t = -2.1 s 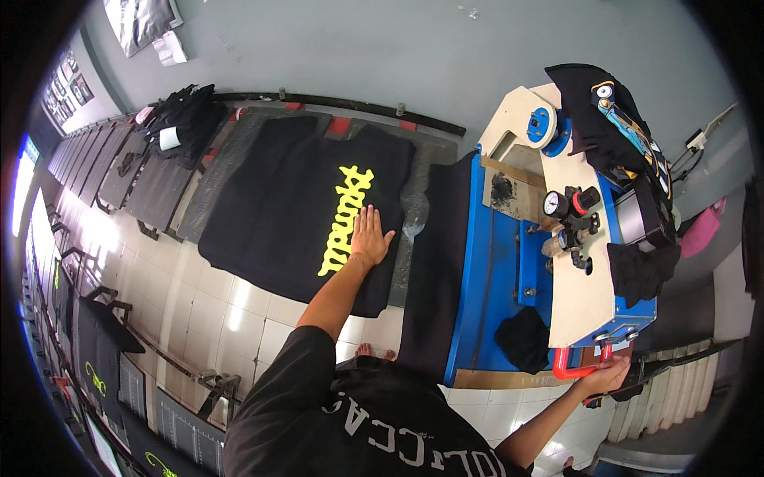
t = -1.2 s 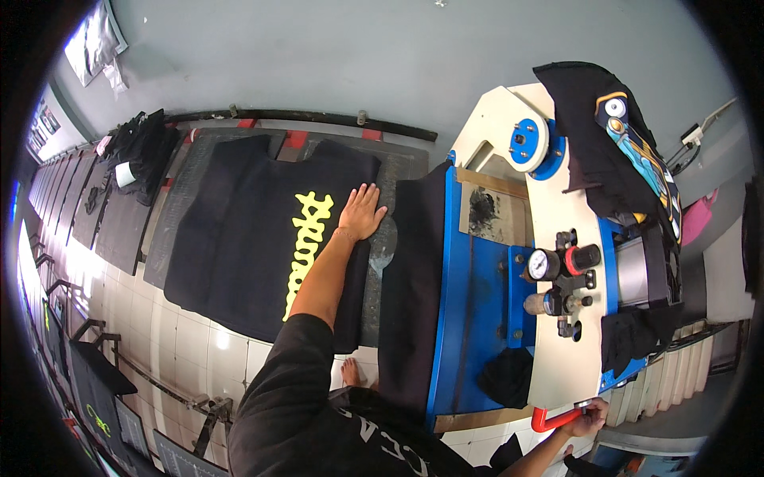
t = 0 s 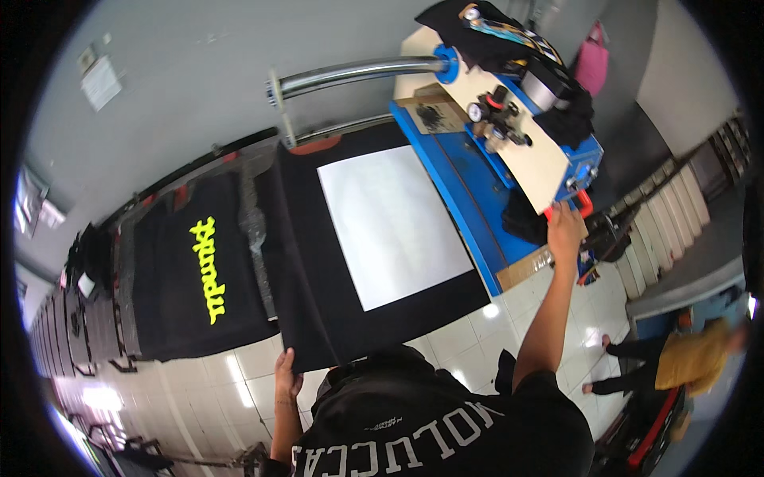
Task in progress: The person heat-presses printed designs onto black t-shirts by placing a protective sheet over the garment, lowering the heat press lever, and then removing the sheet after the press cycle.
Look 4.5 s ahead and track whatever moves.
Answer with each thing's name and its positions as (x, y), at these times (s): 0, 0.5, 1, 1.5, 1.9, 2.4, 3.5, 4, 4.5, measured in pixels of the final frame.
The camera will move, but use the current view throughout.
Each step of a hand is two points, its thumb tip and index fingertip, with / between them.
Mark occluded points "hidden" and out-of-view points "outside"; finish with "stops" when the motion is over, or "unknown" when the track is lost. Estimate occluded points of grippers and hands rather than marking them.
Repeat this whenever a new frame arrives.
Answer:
black t-shirt with neon yellow lettering: (358, 250) (334, 253) (320, 251) (302, 262) (158, 195) (134, 193) (174, 297) (146, 220) (138, 280)
white protective sheet: (392, 227) (392, 227) (360, 228) (293, 238) (144, 174) (90, 146) (173, 285) (141, 195) (134, 245)
left hand: (291, 349)/(298, 345) (242, 342)/(250, 341) (233, 341)/(239, 336) (166, 308)/(174, 293) (49, 270)/(53, 263) (47, 238)/(52, 233) (149, 355)/(155, 357) (74, 253)/(79, 249) (97, 321)/(102, 317)
right hand: (558, 209)/(559, 207) (532, 207)/(545, 199) (450, 281)/(452, 282) (504, 212)/(489, 189) (244, 37)/(242, 36) (157, 79)/(156, 81) (270, 335)/(274, 339) (187, 167)/(188, 165) (205, 273)/(212, 277)

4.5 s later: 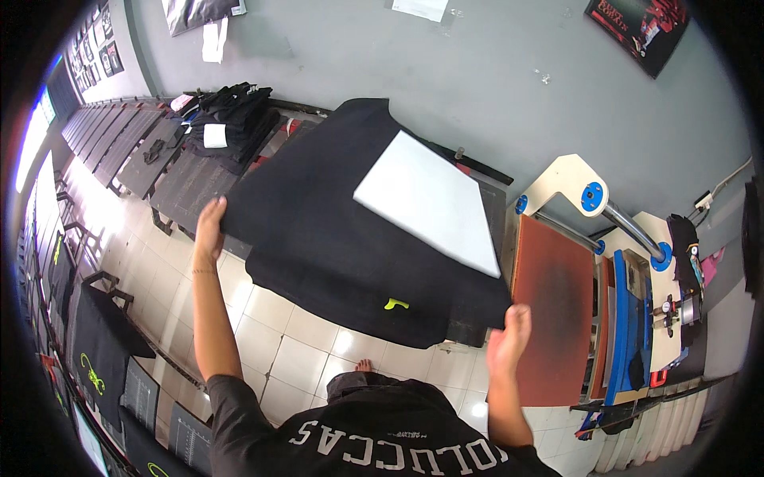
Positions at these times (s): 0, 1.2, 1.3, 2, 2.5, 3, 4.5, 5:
black t-shirt with neon yellow lettering: (358, 221) (361, 248) (362, 242) (370, 247) stops
white protective sheet: (436, 203) (401, 254) (403, 255) (414, 261) stops
black t-shirt with neon yellow lettering: hidden hidden hidden outside outside outside outside (633, 313)
left hand: (223, 199)/(233, 200) (241, 270)/(247, 272) (237, 269)/(244, 269) (231, 270)/(226, 269) (514, 359)/(516, 359) (502, 476)/(500, 475) (553, 430)/(564, 429) (615, 176)/(607, 162)
right hand: (512, 308)/(509, 314) (431, 361)/(432, 367) (432, 361)/(432, 366) (414, 370)/(415, 371) (512, 466)/(507, 463) outside unknown

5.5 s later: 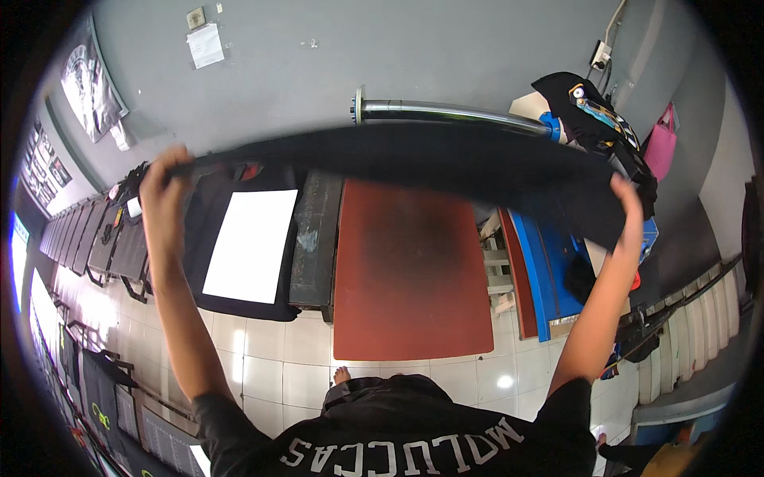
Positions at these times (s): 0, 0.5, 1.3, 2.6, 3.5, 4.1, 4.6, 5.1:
blue and cream heat press head with red handle: (585, 256) (585, 256) (585, 256) (585, 256) (585, 256) (577, 215) stops
black t-shirt with neon yellow lettering: (430, 161) (393, 252) (387, 266) (479, 261) stops
white protective sheet: (201, 459) (201, 459) (201, 459) (235, 432) (436, 256) (455, 262) stops
left hand: (180, 177)/(189, 155) (279, 313)/(281, 307) (276, 330)/(281, 339) (229, 388)/(214, 380) (396, 326)/(414, 316) (395, 328)/(410, 317) (434, 336)/(436, 316) (578, 293)/(583, 262)
right hand: (616, 176)/(602, 169) (487, 302)/(481, 300) (493, 331)/(501, 343) (334, 316)/(330, 304) (474, 319)/(475, 313) (602, 277)/(613, 273) (590, 280)/(604, 279) (628, 272)/(641, 252)

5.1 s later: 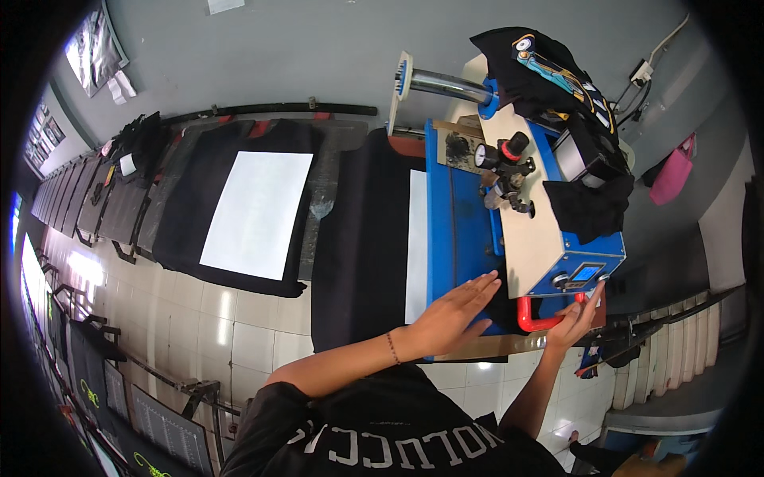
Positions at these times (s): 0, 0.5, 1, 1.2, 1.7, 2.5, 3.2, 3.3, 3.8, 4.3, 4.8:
white protective sheet: (257, 213) (257, 213) (257, 213) (257, 213) (264, 196) (286, 172) (355, 93) (354, 75) (216, 108) (205, 419) (241, 469)
left hand: (484, 322)/(497, 282) (512, 337)/(519, 285) (391, 290)/(397, 272) (278, 275)/(275, 271) (247, 265)/(249, 265) (282, 251)/(268, 228) unknown
right hand: (578, 306)/(604, 283) (580, 308)/(605, 284) (582, 309)/(608, 283) (581, 307)/(606, 293) (308, 285)/(311, 269) (340, 172)/(346, 174) (381, 27)/(386, 29) (370, 11)/(375, 12) (241, 212)/(242, 207) (300, 369)/(293, 354) (478, 311)/(472, 292)

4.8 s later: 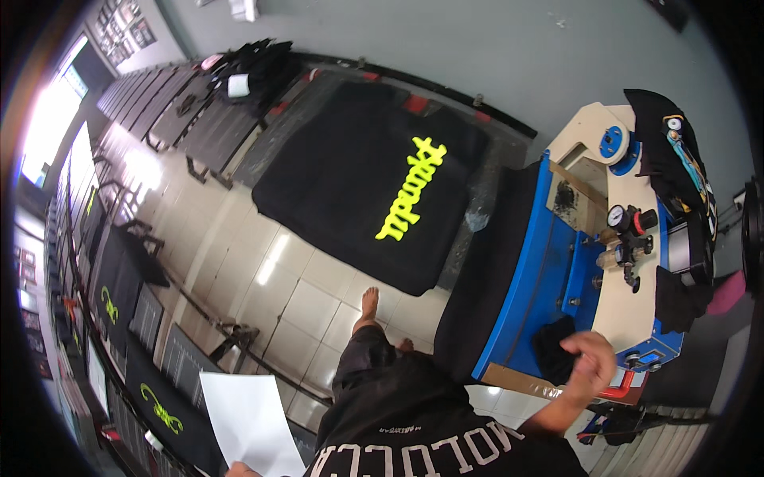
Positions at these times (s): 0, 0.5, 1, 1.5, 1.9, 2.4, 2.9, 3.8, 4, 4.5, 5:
white protective sheet: (251, 423) hidden hidden hidden (219, 407) stops
black t-shirt with neon yellow lettering: (489, 268) (489, 268) (489, 268) (489, 268) (489, 268) (489, 268) (489, 268) (459, 259) stops
left hand: (230, 456)/(224, 460) (447, 148)/(451, 140) (473, 131)/(472, 130) (487, 173)/(485, 152) (425, 269)/(413, 242) (617, 453)/(645, 435) outside/(627, 475) (426, 320)/(427, 318) stops
right hand: (583, 364)/(578, 346) (638, 400)/(628, 394) (620, 407)/(621, 402) (630, 407)/(629, 400) (629, 387)/(612, 388) (633, 375)/(619, 374) (630, 383)/(618, 376) (622, 386)/(611, 382) (623, 386)/(610, 383) (623, 385)/(619, 375) (628, 381)/(633, 364)

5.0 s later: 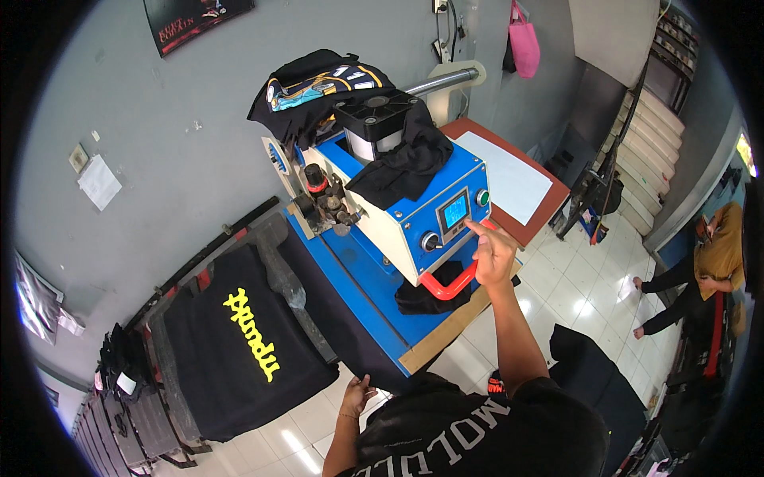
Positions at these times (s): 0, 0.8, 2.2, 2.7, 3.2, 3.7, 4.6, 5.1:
blue and cream heat press head with red handle: (388, 222) (394, 232) (501, 137) (457, 130) stops
black t-shirt with neon yellow lettering: (334, 316) (339, 320) (387, 287) (387, 285) (324, 358) (211, 316) (236, 360) (244, 364)
white protective sheet: hidden hidden (420, 244) (419, 244) (379, 277) (306, 311) (257, 333) (264, 337)
left hand: (368, 376)/(370, 375) (370, 377)/(369, 380) (342, 397)/(344, 389) (335, 392)/(337, 384) (137, 400)/(136, 381) (84, 316)/(89, 312) (207, 439)/(213, 437) (217, 448)/(224, 448)
right hand: (484, 236)/(470, 223) (494, 249)/(483, 252) (543, 171)/(552, 159) (521, 275)/(519, 279) (508, 74)/(469, 66) (199, 141)/(203, 146) (336, 373)/(341, 379) (350, 388)/(359, 393)

